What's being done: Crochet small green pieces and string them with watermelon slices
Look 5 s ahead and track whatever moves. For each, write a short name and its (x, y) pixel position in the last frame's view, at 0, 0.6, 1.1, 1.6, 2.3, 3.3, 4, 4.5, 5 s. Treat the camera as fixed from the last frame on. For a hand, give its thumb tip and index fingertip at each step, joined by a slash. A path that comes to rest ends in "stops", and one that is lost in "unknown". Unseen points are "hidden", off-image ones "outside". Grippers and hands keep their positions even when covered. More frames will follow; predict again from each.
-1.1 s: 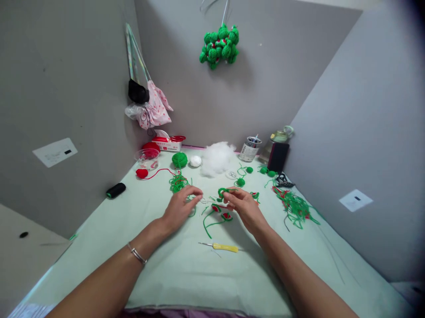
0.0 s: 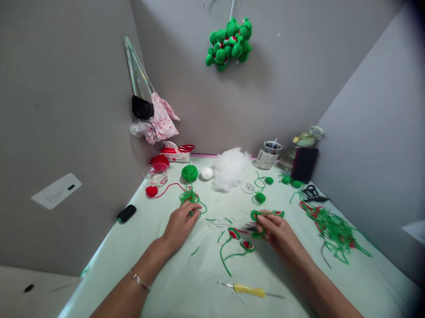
small green crocheted piece: (256, 216) (255, 267) (245, 230) stops
green yarn strand: hidden hidden hidden hidden (197, 252) (194, 250) (185, 242) (210, 232) (209, 228)
left hand: (199, 212)/(202, 211) (199, 210)/(201, 208) (208, 218)/(212, 214) (215, 220)/(223, 233) (215, 223)/(218, 230) (216, 225)/(219, 231) (197, 204)/(198, 221) (209, 217)/(202, 245) (216, 223)/(222, 225)
right hand: (255, 214)/(252, 218) (254, 243)/(246, 253) (291, 213)/(282, 206) (255, 302)/(253, 295) (270, 231)/(259, 226) (177, 135)/(175, 137) (182, 121)/(182, 124) (217, 233)/(215, 239) (217, 244)/(212, 250)

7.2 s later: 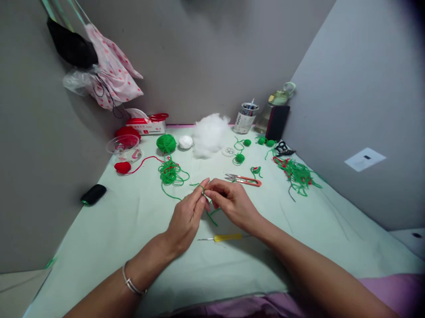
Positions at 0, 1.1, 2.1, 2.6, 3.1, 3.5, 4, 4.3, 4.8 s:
left hand: (205, 196)/(210, 182) (199, 200)/(212, 183) (201, 188)/(206, 187) (199, 186)/(201, 187) (200, 196)/(209, 179) stops
right hand: (206, 191)/(205, 199) (207, 190)/(211, 196) (205, 189)/(206, 195) (208, 185)/(205, 190) (206, 191)/(199, 192) (207, 190)/(199, 193) (207, 190)/(202, 192) (206, 192)/(202, 196) (207, 191)/(204, 197)

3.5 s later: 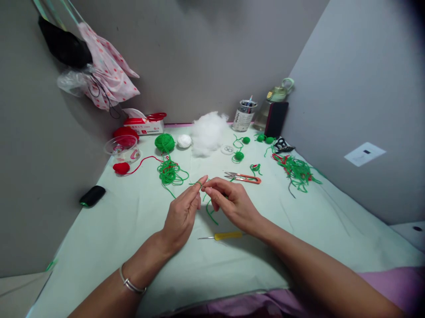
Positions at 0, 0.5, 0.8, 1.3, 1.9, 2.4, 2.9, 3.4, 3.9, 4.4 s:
left hand: (200, 195)/(208, 178) (200, 194)/(207, 178) (200, 194)/(207, 179) (200, 194)/(206, 178) (200, 194)/(206, 179) (201, 194)/(207, 178) (200, 195)/(209, 180) (200, 195)/(209, 183) (199, 193)/(207, 185) (197, 188)/(195, 189)
right hand: (206, 189)/(199, 192) (206, 189)/(201, 191) (205, 191)/(201, 195) (206, 190)/(203, 196) (205, 189)/(203, 195) (205, 189)/(204, 196) (205, 188)/(206, 196) (205, 190)/(207, 196) (206, 186)/(205, 191) (204, 192)/(201, 195)

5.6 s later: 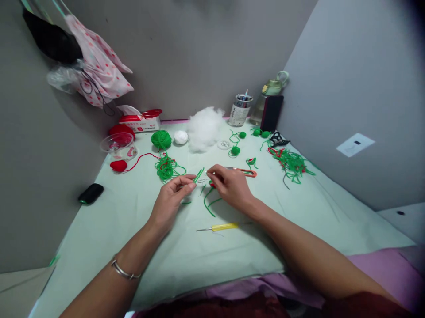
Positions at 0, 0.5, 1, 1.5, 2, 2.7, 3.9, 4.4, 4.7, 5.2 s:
crocheted watermelon slice: hidden (216, 185) (216, 185) (216, 185) (216, 185) (216, 185) (216, 185) (214, 181) (213, 179) (208, 175)
orange thread snips: (243, 172) (243, 172) (243, 172) (241, 167) (173, 179) hidden (229, 151) stops
green yarn strand: (198, 176) (190, 179) (143, 169) (64, 130) (43, 121) (112, 153) (303, 161) (245, 176) (266, 175) hidden
metal sewing needle: (203, 178) (177, 165) (127, 140) outside outside hidden (341, 106) hidden hidden hidden
left hand: (195, 182)/(193, 187) (185, 173)/(182, 175) (149, 146)/(160, 153) (38, 95)/(48, 103) (3, 71)/(15, 84) (102, 118)/(113, 131) (220, 210)/(220, 210) (216, 182)/(218, 184) (212, 176)/(211, 179) (228, 185)/(218, 181)
right hand: (209, 176)/(207, 179) (212, 173)/(209, 177) (235, 176)/(230, 181) (244, 166)/(241, 171) (170, 180)/(173, 179) (190, 158)/(188, 150) (330, 117)/(330, 115) (235, 181)/(232, 182) (230, 190)/(225, 193) (219, 176)/(221, 183)

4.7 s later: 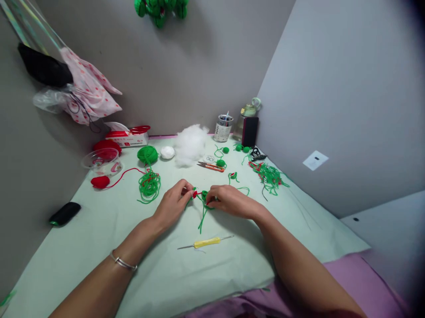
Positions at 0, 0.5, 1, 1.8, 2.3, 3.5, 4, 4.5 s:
small green crocheted piece: (205, 196) (199, 198) (191, 200) (196, 194) (197, 200) (189, 197) (191, 200) (192, 201)
crocheted watermelon slice: (195, 193) (190, 189) (186, 186) stops
crocheted watermelon slice: (208, 204) (206, 204) hidden hidden hidden hidden (206, 196) (206, 196)
green yarn strand: (243, 188) hidden hidden hidden hidden hidden (216, 205) (215, 205)
left hand: (194, 191)/(193, 194) (206, 200)/(199, 196) (192, 191)/(194, 192) (194, 194)/(191, 198) (194, 202)/(203, 194) (195, 197)/(194, 195) (197, 201)/(197, 197) (197, 203)/(199, 202)
right hand: (211, 204)/(207, 207) (197, 191)/(201, 198) (195, 198)/(195, 196) (195, 197)/(195, 199) (198, 195)/(197, 201) (199, 194)/(196, 197) (209, 188)/(203, 193) (209, 190)/(203, 197)

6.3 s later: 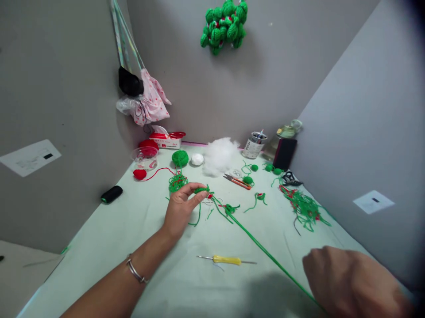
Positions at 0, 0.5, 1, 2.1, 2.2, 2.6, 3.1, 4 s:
small green crocheted piece: (201, 190) (196, 186) (203, 192) (220, 213) (220, 212) (222, 213) (226, 212) (222, 213)
green yarn strand: (266, 252) hidden hidden (229, 226) (230, 226) (229, 225) stops
left hand: (209, 192)/(207, 190) (202, 188)/(201, 185) (209, 196)/(207, 191) (223, 215)/(222, 213) (223, 215)/(221, 210) (222, 214)/(224, 211) (226, 215)/(222, 213) (227, 217)/(226, 214)

